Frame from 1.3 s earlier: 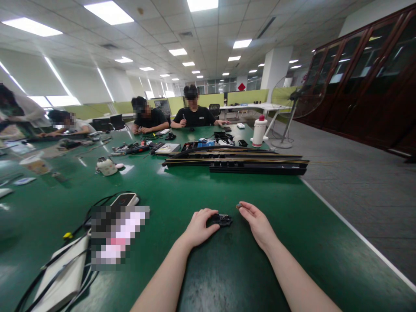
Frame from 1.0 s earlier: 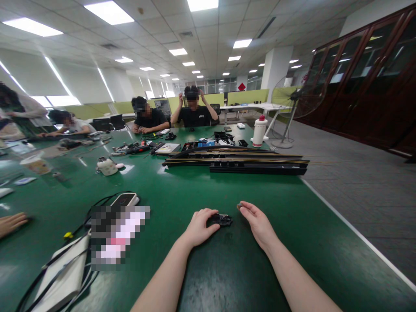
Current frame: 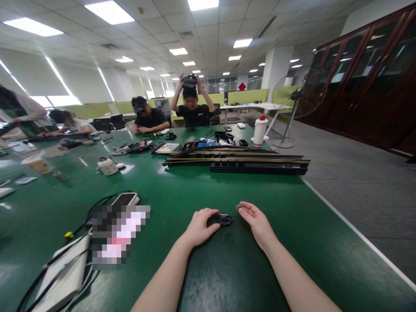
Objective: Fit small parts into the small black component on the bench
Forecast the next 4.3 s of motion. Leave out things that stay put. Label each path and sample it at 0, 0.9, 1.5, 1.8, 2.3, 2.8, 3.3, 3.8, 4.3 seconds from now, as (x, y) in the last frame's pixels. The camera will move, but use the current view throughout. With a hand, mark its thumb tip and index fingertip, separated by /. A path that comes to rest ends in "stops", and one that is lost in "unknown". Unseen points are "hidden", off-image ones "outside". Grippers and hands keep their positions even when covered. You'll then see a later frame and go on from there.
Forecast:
small grey wheel-like part: (238, 207) (229, 213) (222, 218) stops
right hand: (239, 208)/(240, 203) (230, 216)/(230, 211) (225, 225)/(221, 219) (225, 226)/(221, 219) (225, 226)/(221, 220) (227, 228)/(223, 217) (228, 224)/(225, 214) stops

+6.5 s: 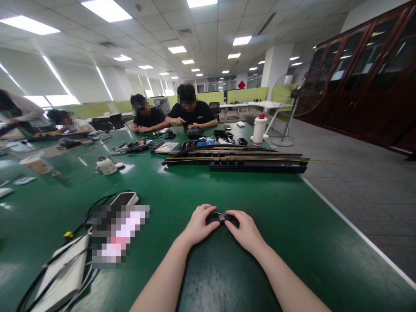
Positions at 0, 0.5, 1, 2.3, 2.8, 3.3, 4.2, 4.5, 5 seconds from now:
small grey wheel-like part: (222, 216) (222, 216) (220, 217) (228, 212) (234, 207) (237, 206) (240, 204) (236, 206) (226, 214)
right hand: (227, 221)/(225, 214) (227, 222)/(224, 214) (225, 226)/(221, 218) (229, 215)/(228, 211) (234, 208)/(235, 205) (240, 206)/(239, 202) (242, 204)/(241, 201) (236, 208)/(238, 204) (228, 217)/(227, 212)

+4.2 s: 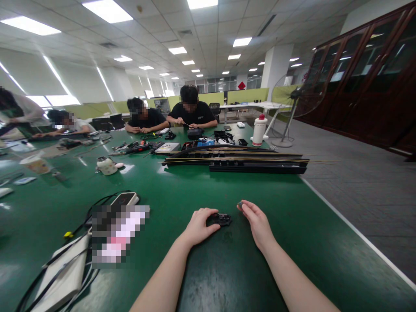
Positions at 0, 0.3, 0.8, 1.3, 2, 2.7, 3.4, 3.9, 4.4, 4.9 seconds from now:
small grey wheel-like part: (240, 205) (236, 206) (226, 214) (221, 217) stops
right hand: (242, 204)/(241, 202) (236, 209)/(238, 204) (228, 217)/(227, 212) (224, 226)/(220, 219) (228, 225)/(224, 212) stops

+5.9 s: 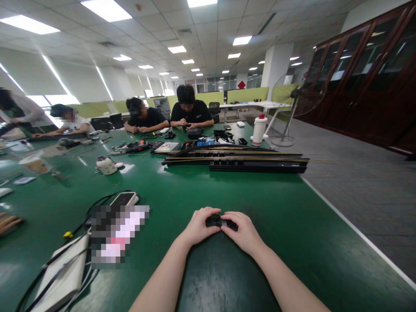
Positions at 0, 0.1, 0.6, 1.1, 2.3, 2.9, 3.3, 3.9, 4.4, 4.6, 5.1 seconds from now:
small grey wheel-like part: (220, 218) (220, 218) (221, 218) (222, 217) (234, 207) (237, 206) (238, 205) (240, 204) (236, 206) (227, 213) (221, 217)
right hand: (223, 227)/(220, 219) (223, 226)/(220, 220) (224, 227)/(221, 221) (226, 223)/(223, 217) (234, 209)/(235, 205) (238, 207)/(239, 202) (240, 205)/(240, 201) (241, 205)/(241, 202) (236, 208)/(237, 204) (228, 217)/(228, 212) (223, 229)/(220, 222)

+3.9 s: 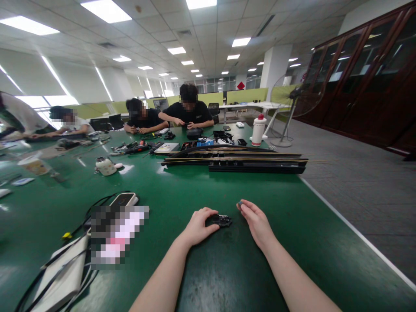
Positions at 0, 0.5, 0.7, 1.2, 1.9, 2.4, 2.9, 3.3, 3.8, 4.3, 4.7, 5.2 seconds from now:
small grey wheel-like part: (240, 204) (236, 206) (226, 213) (220, 217) (221, 215) (221, 214) (220, 216) stops
left hand: (218, 227)/(220, 215) (217, 227)/(219, 214) (217, 227)/(219, 213) (217, 227)/(219, 214) (214, 222)/(217, 208) (212, 219)/(216, 206) (214, 224)/(217, 207) (216, 227)/(218, 212) stops
right hand: (241, 205)/(241, 202) (236, 208)/(236, 204) (227, 217)/(227, 212) (223, 229)/(220, 222) (227, 223)/(224, 210) (228, 220)/(226, 211) (230, 220)/(226, 212) (232, 220)/(225, 213) stops

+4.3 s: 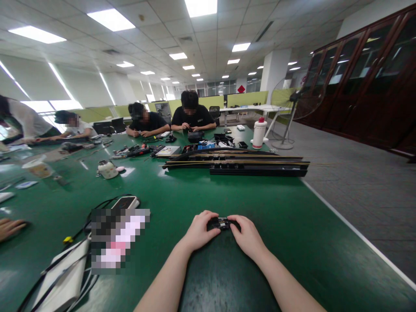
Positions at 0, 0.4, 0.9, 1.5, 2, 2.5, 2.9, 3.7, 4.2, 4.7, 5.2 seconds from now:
small grey wheel-like part: (222, 222) (222, 222) (222, 222) (222, 222) (223, 222) (222, 222) (222, 222) (221, 221) (222, 221) (229, 216) (234, 213)
right hand: (233, 224)/(226, 219) (232, 224)/(226, 220) (232, 224)/(226, 220) (233, 224)/(226, 220) (232, 224)/(226, 220) (232, 224)/(226, 220) (232, 224)/(226, 220) (225, 231)/(221, 223) (225, 231)/(222, 225) (231, 220)/(229, 216) (233, 214)/(234, 211)

